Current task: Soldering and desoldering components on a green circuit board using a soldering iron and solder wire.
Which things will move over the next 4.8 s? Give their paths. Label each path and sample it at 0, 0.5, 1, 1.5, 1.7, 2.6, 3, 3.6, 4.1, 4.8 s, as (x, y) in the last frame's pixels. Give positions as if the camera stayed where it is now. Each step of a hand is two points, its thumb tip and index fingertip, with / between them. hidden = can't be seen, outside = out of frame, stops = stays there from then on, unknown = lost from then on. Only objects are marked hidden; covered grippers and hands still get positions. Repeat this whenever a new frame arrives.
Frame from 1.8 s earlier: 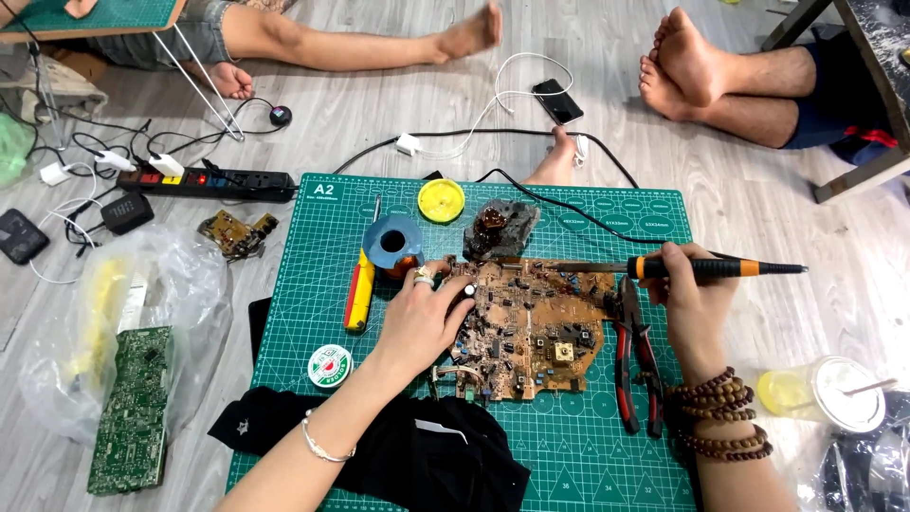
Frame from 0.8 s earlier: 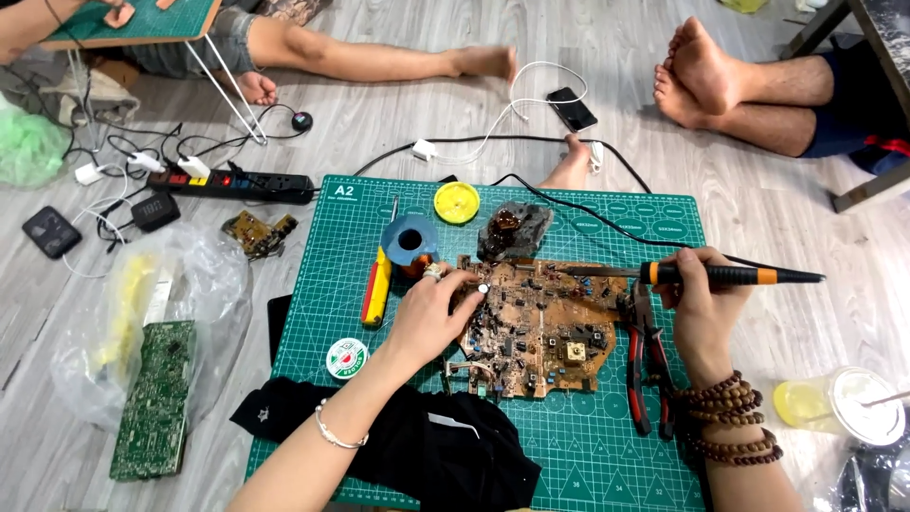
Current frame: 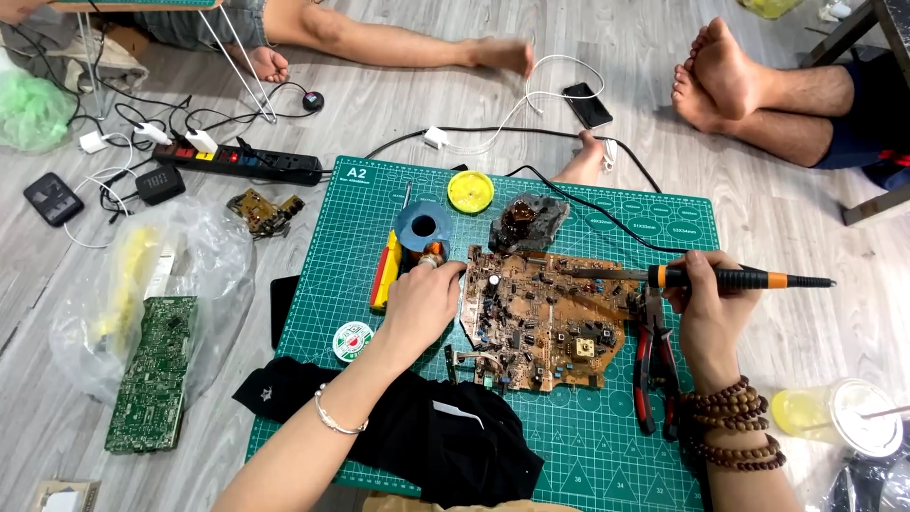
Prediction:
black and orange soldering iron: (700, 277) (682, 290) (675, 302) (684, 297) (690, 298) (692, 302) (643, 327) (632, 331) stops
left hand: (454, 278)/(458, 265) (453, 283)/(463, 266) (453, 283)/(463, 266) (469, 296)/(462, 298) (477, 345)/(462, 341) (472, 360)/(476, 349) (469, 359)/(467, 349) (471, 356)/(476, 354) stops
right hand: (691, 255)/(681, 266) (676, 268)/(663, 279) (664, 281)/(654, 288) (679, 276)/(667, 280) (684, 275)/(671, 281) (696, 283)/(685, 291) (634, 312)/(621, 316) (623, 315)/(606, 324) stops

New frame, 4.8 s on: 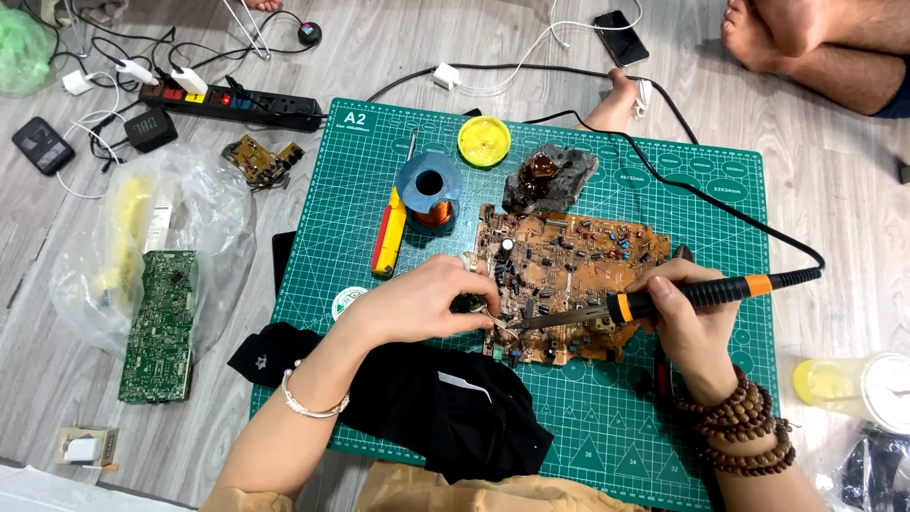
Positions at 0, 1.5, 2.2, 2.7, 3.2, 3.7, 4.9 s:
black and orange soldering iron: (663, 300) (666, 300) (666, 305) (672, 307) (645, 268) (637, 268) (636, 270)
left hand: (485, 324)/(491, 322) (488, 326)/(492, 322) (488, 325)/(491, 323) (497, 324)/(492, 310) (507, 316)/(501, 307) (504, 313)/(502, 306) (502, 309)/(500, 304)
right hand: (656, 280)/(636, 291) (663, 280)/(640, 290) (661, 286)/(640, 295) (662, 291)/(647, 293) (648, 240)/(634, 260) (641, 239)/(627, 260) (636, 244)/(622, 258)

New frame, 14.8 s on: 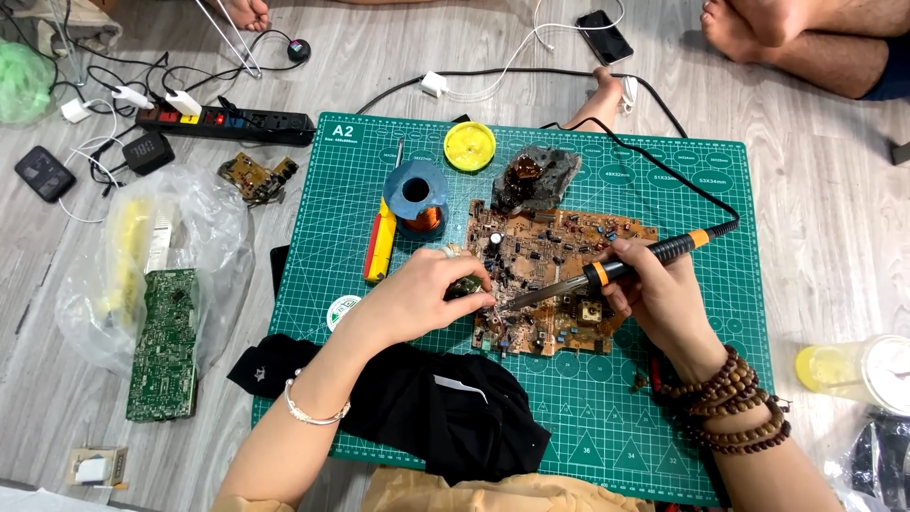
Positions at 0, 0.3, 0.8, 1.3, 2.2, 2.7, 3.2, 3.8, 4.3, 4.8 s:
black and orange soldering iron: (619, 266) (620, 264) (623, 266) (619, 261) (615, 261) (613, 261) (634, 259) (627, 269) (630, 280) (624, 299)
right hand: (619, 242)/(601, 258) (622, 240)/(603, 256) (622, 240)/(603, 256) (618, 238)/(599, 254) (616, 234)/(598, 251) (615, 235)/(597, 251) (633, 232)/(615, 249) (625, 245)/(606, 260) (627, 256)/(608, 273) (615, 276)/(597, 290)

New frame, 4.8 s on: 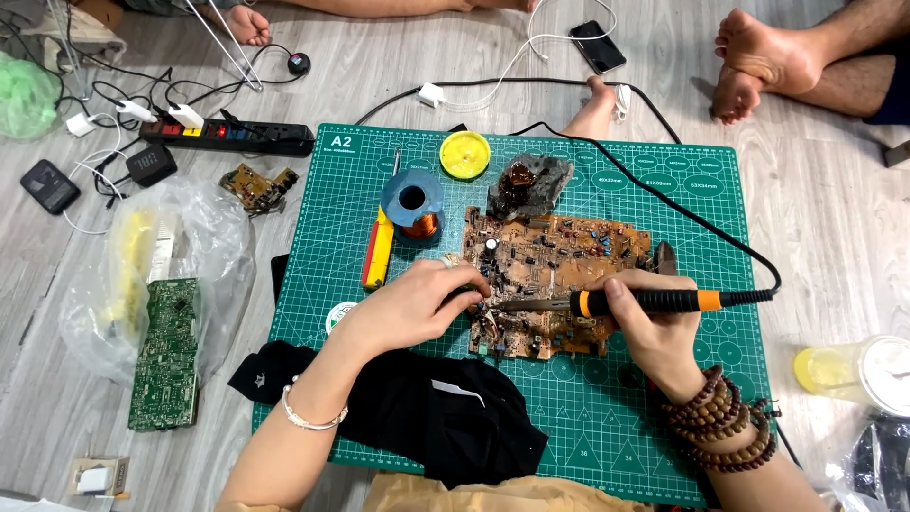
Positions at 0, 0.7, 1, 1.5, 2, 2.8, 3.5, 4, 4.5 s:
black and orange soldering iron: (620, 302) (632, 282) (626, 281) (624, 283) (629, 284) (627, 286) (632, 290) stops
right hand: (610, 279)/(593, 293) (628, 259)/(609, 277) (622, 259)/(602, 278) (619, 261)/(601, 280) (625, 261)/(605, 279) (625, 264)/(603, 280) (624, 267)/(603, 283) (619, 268)/(600, 286) (618, 270)/(598, 286)

